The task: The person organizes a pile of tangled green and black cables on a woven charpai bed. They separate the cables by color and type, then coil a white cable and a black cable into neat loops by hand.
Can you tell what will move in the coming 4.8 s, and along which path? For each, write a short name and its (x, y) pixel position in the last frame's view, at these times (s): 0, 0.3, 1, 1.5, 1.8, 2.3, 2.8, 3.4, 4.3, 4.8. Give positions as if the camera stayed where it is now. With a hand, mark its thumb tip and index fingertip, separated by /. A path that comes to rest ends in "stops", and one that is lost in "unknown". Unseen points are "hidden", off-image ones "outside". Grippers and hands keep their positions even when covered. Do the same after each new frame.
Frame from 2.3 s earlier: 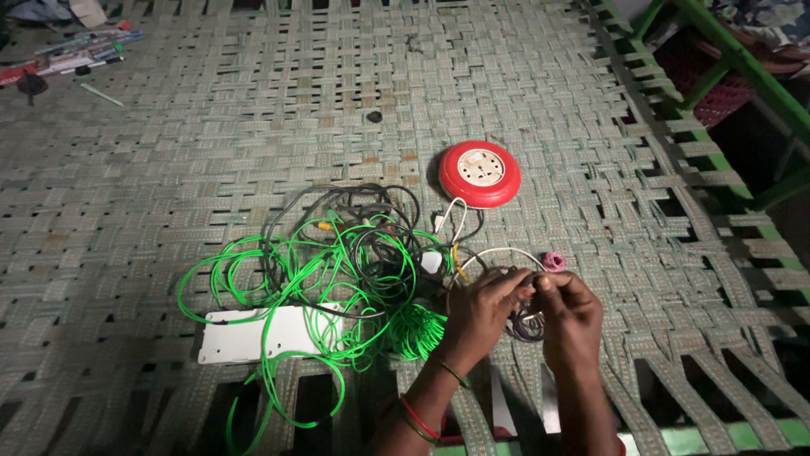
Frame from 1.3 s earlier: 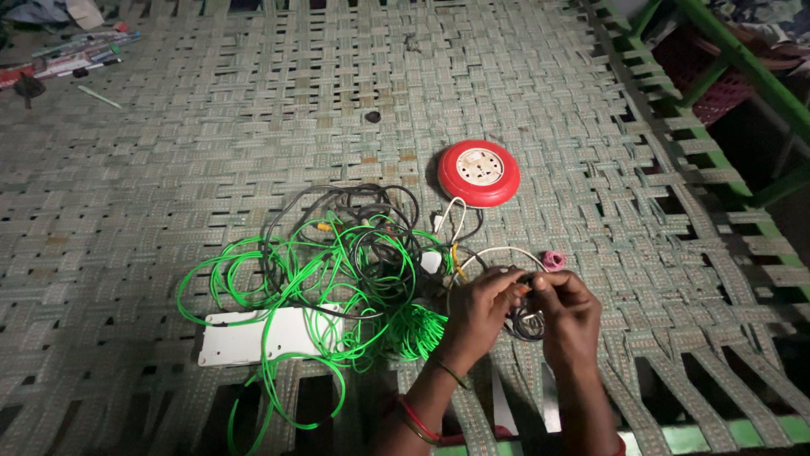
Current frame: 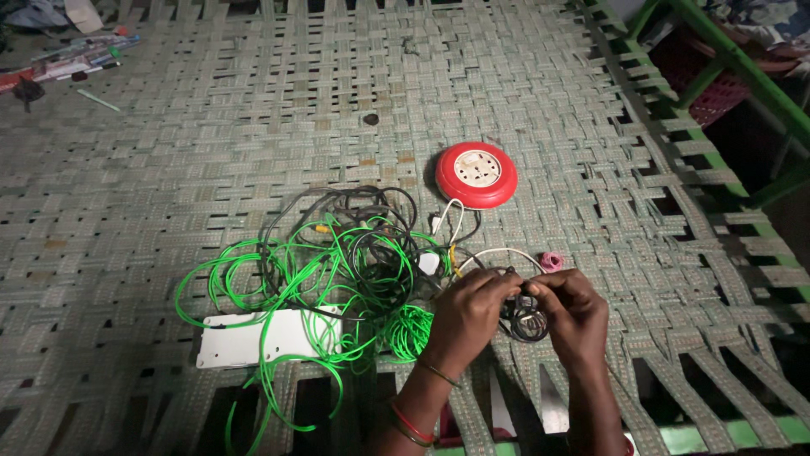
right hand: (533, 288)/(534, 283) (528, 291)/(526, 286) (543, 279)/(537, 286) (540, 284)/(534, 278) (531, 284)/(524, 279) (552, 281)/(544, 278) (530, 292)/(527, 280) (534, 282)/(525, 284) (529, 292)/(521, 281) (537, 287)/(532, 283)

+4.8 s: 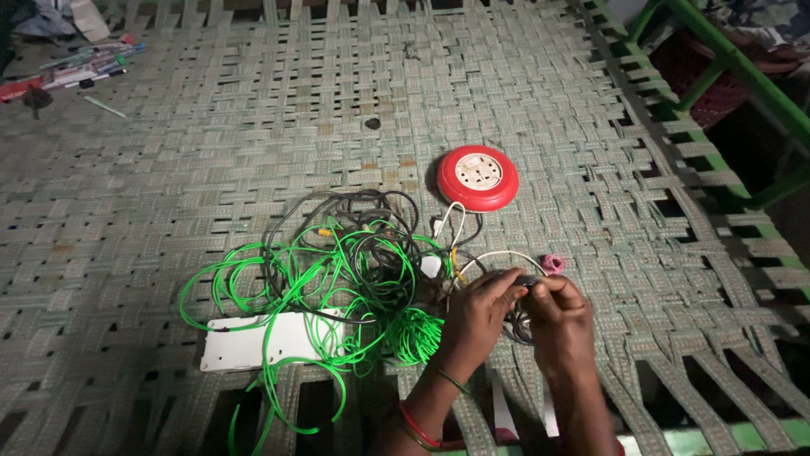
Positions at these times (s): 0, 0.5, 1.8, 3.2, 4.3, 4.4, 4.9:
small coiled black cable: (528, 282) (520, 285) (533, 283) (520, 280) (505, 280) stops
left hand: (517, 290)/(521, 270) (507, 291)/(512, 280) (519, 292)/(525, 281) (508, 285)/(516, 272) (494, 268)/(494, 283) (496, 270)/(499, 286) (502, 277)/(507, 272)
right hand: (538, 287)/(533, 283) (522, 296)/(521, 281) (547, 283)/(537, 278) (534, 280)/(525, 275) (520, 284)/(519, 287) stops

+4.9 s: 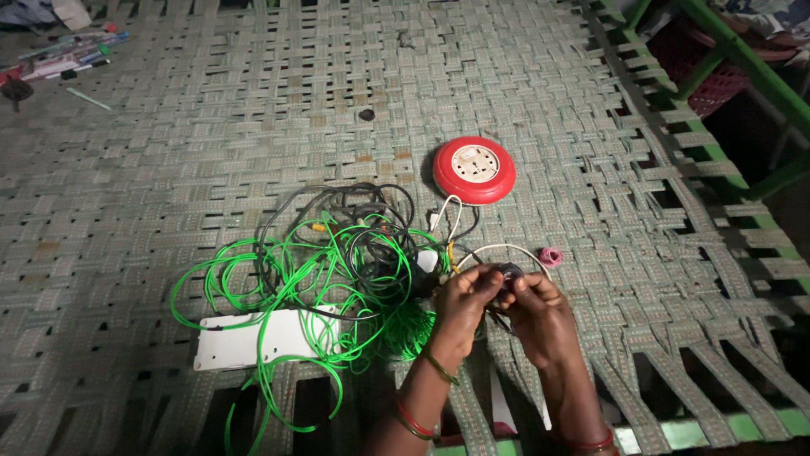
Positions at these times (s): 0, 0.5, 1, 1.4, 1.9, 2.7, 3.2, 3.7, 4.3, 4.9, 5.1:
small coiled black cable: (509, 276) (511, 277) (580, 277) (571, 280) (581, 286) stops
white cable: (499, 244) (499, 244) (499, 244) (499, 244) (509, 245) (504, 243) (473, 290) (553, 302) (511, 313) (512, 298) (513, 293)
left hand: (500, 275)/(505, 270) (499, 276)/(505, 271) (497, 278)/(502, 269) (511, 300)/(508, 278) (455, 297)/(470, 274) (463, 308)/(486, 285) (468, 265)/(474, 256) (528, 319)/(550, 311) (456, 277)/(468, 281) (512, 311)/(525, 291) (511, 306)/(523, 288)
right hand: (521, 281)/(519, 283) (520, 284)/(517, 276) (586, 279)/(591, 282) (582, 289)/(587, 283) (540, 290)/(558, 288) (534, 295)/(547, 297) (482, 340)/(471, 325) (532, 290)/(541, 270) (514, 310)/(498, 296) (513, 303)/(513, 273) (520, 292)/(512, 279)

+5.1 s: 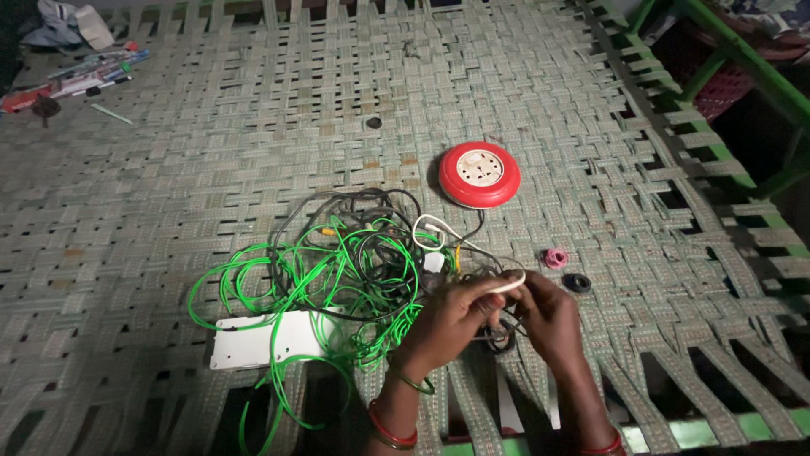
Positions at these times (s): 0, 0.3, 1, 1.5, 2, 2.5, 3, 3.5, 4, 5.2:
white cable: (508, 286) (494, 250) (512, 285) (518, 282) (531, 283) (532, 279) (518, 290) (509, 286) (530, 275) (531, 278)
left hand: (505, 298)/(517, 282) (462, 265)/(464, 240) (486, 280)/(499, 269) (502, 282)/(509, 278) (509, 289)/(517, 283) (516, 287)/(518, 283) (502, 287)/(508, 277) (493, 286)/(505, 277) (512, 294)/(509, 292) (518, 290)/(516, 295)
right hand: (518, 289)/(511, 276) (532, 276)/(520, 278) (518, 301)/(517, 285) (515, 294)/(515, 273) (538, 285)/(531, 276) (546, 283)/(540, 271) (519, 299)/(521, 284) (514, 297)/(517, 280) (540, 284)/(540, 268) (540, 277)/(530, 273)

